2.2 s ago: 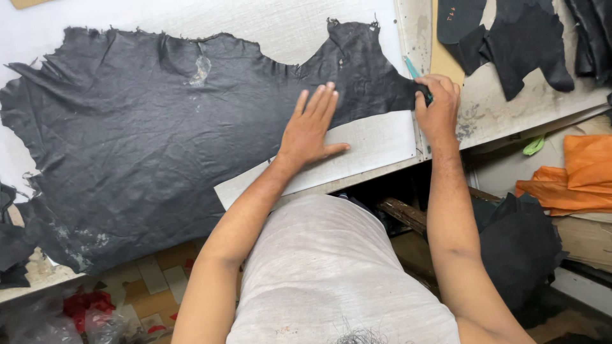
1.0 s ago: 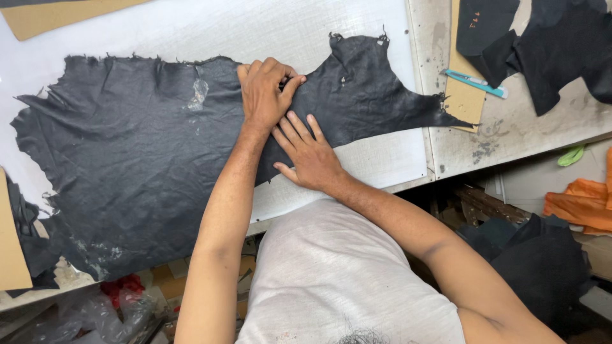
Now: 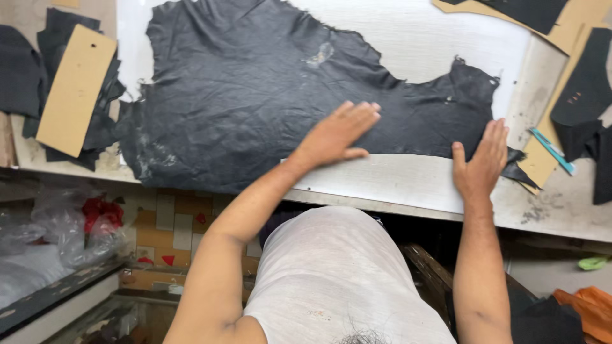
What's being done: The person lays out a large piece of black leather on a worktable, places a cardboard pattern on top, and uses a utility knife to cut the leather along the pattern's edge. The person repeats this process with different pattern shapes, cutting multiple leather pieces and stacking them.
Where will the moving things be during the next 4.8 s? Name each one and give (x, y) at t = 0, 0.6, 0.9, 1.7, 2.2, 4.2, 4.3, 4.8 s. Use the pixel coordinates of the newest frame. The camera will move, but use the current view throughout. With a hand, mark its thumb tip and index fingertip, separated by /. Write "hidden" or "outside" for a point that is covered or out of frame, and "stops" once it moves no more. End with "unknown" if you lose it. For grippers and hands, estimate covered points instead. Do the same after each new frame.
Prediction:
large black leather hide: (277, 100) (316, 101) (299, 104) (301, 103) (294, 87) (273, 43) stops
long curved cardboard sleeve pattern: hidden hidden hidden outside outside (81, 198) (86, 167) (279, 116)
left hand: (367, 156)/(376, 113) (211, 44)/(199, 14) (203, 44)/(202, 21) (203, 44)/(199, 18) (361, 108)/(378, 74) (53, 140)/(56, 138) (60, 136)/(60, 132) (342, 116)/(359, 81)
right hand: (456, 146)/(494, 122) (234, 120)/(229, 77) (252, 32)/outside (421, 121)/(462, 111) (433, 122)/(476, 114) (411, 135)/(416, 119) (388, 140)/(393, 121) (414, 147)/(439, 118)

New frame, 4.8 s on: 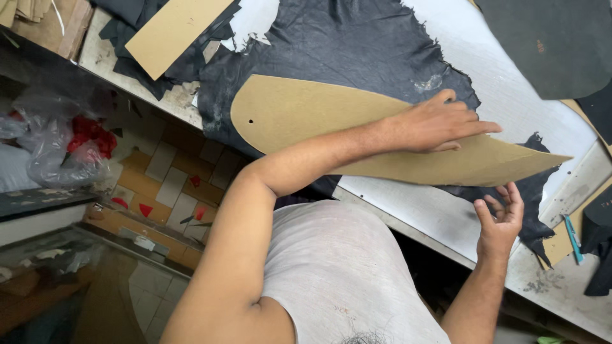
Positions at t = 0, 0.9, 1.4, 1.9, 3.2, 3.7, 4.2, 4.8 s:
large black leather hide: (359, 62) (359, 62) (359, 62) (359, 62) (364, 67) (365, 50) (281, 117) (273, 125)
long curved cardboard sleeve pattern: (373, 129) (398, 120) (367, 133) (367, 124) (364, 132) (388, 120) (398, 110) (396, 114)
left hand: (443, 151)/(478, 126) (297, 89)/(284, 59) (290, 100)/(281, 71) (286, 95)/(281, 67) unknown
right hand: (474, 201)/(505, 184) (489, 209)/(506, 205) (486, 218)/(489, 218) (490, 203)/(497, 198) (532, 200)/(538, 202) (476, 192)/(502, 180) (462, 192)/(495, 183) (462, 190)/(498, 181)

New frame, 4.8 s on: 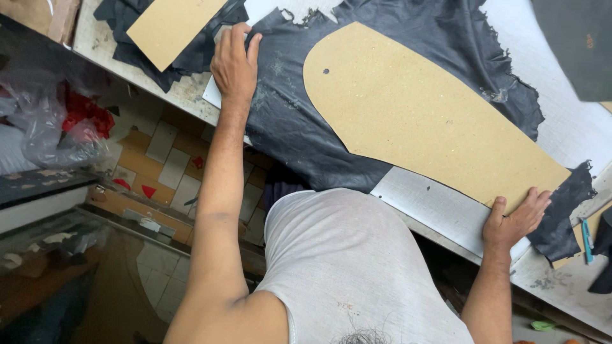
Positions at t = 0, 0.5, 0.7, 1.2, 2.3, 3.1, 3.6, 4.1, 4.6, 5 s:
large black leather hide: (311, 134) (311, 155) (311, 161) (323, 151) stops
long curved cardboard sleeve pattern: (426, 115) (415, 118) (414, 122) (415, 113) (418, 108) (436, 117) (419, 103) (417, 116) (377, 108) (377, 104)
left hand: (259, 37)/(247, 30) (333, 35)/(322, 19) (329, 29)/(320, 26) unknown
right hand: (500, 198)/(536, 189) (495, 196)/(530, 182) (495, 195)/(530, 182) (497, 191)/(532, 179) (487, 193)/(526, 180) (485, 197)/(524, 185) (503, 199)/(535, 194) (525, 202)/(541, 197) (510, 198)/(528, 191) (521, 189)/(534, 180)

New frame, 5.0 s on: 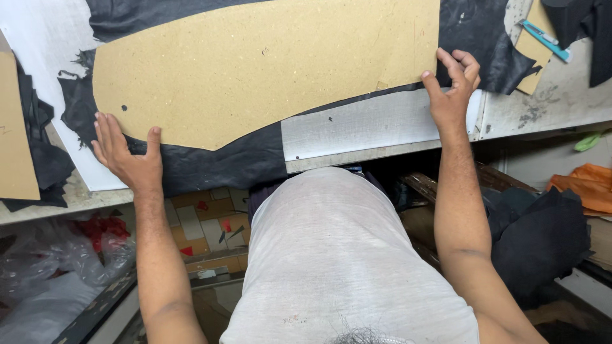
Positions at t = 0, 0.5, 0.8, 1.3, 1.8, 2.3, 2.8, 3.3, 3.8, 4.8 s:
large black leather hide: (220, 162) (220, 162) (220, 162) (220, 162) (220, 162) outside outside outside outside (273, 10)
long curved cardboard sleeve pattern: (263, 65) (269, 69) (271, 55) (279, 51) (275, 61) (279, 56) (287, 43) (287, 42) (281, 49) (300, 84)
left hand: (159, 131)/(109, 115) (156, 132)/(104, 112) (155, 122)/(103, 99) (153, 116)/(101, 94) (148, 116)/(106, 95) (404, 12)/outside outside outside (433, 0)/outside (206, 92)/(184, 78)
right hand: (423, 77)/(435, 57) (435, 76)/(442, 66) (385, 111)/(391, 96) (438, 72)/(447, 57) (434, 83)/(438, 75) (377, 65)/(402, 29) (374, 68)/(401, 30) (375, 67)/(402, 29) (375, 68)/(401, 31) (427, 125)/(443, 101)

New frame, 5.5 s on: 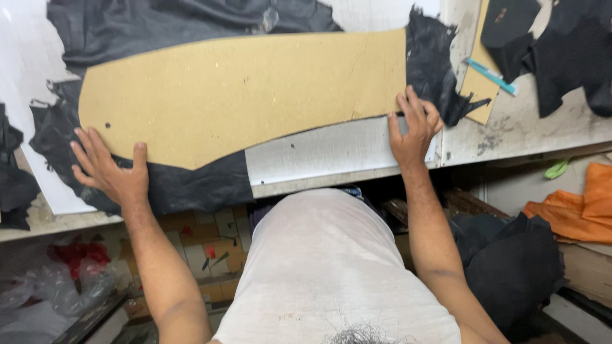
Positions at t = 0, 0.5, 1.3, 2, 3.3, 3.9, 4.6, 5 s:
large black leather hide: (220, 27) (220, 27) (220, 27) (206, 142) (234, 11) stops
long curved cardboard sleeve pattern: (244, 91) (248, 87) (265, 70) (298, 51) (282, 68) (266, 93) (268, 80) (272, 81)
left hand: (145, 150)/(91, 135) (158, 138)/(104, 126) (123, 120)/(101, 112) (80, 62)/(57, 75) (133, 93)/(110, 77) (147, 113)/(123, 88) (152, 117)/(121, 87) (159, 112)/(124, 86)
right hand: (390, 120)/(398, 102) (394, 113)/(402, 97) (403, 115)/(409, 99) (413, 113)/(418, 98) (412, 113)/(426, 96) (406, 124)/(418, 108) (415, 112)/(426, 93) (417, 109)/(427, 91)

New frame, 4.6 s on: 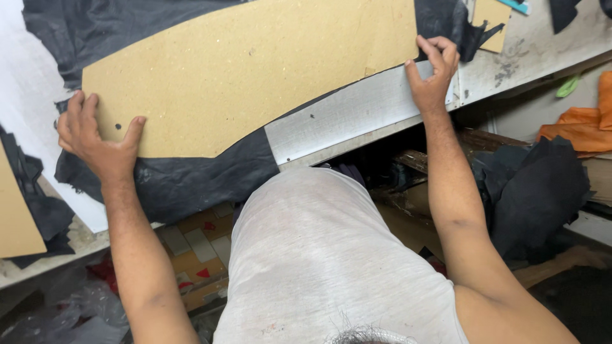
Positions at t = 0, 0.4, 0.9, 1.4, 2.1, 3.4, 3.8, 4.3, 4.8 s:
large black leather hide: (206, 177) (206, 177) (206, 177) (206, 177) (206, 11) (104, 149) stops
long curved cardboard sleeve pattern: (249, 65) (252, 65) (249, 72) (245, 73) (242, 84) (199, 80) stops
teal utility knife: (514, 6) (514, 6) (514, 6) (514, 6) (514, 6) (59, 98) (54, 106) (72, 49) (64, 58)
left hand: (140, 129)/(99, 105) (145, 123)/(102, 102) (140, 139)/(108, 119) (153, 130)/(110, 109) (394, 85)/(390, 41) (142, 92)/(87, 79) (146, 99)/(86, 81) (151, 99)/(92, 84) (158, 99)/(97, 85)
right hand: (408, 65)/(416, 42) (410, 61)/(417, 39) (410, 68)/(419, 45) (447, 38)/(453, 18) outside (87, 87)/(61, 84) (73, 91)/(55, 100) (86, 24)/(73, 40) (89, 46)/(77, 49)

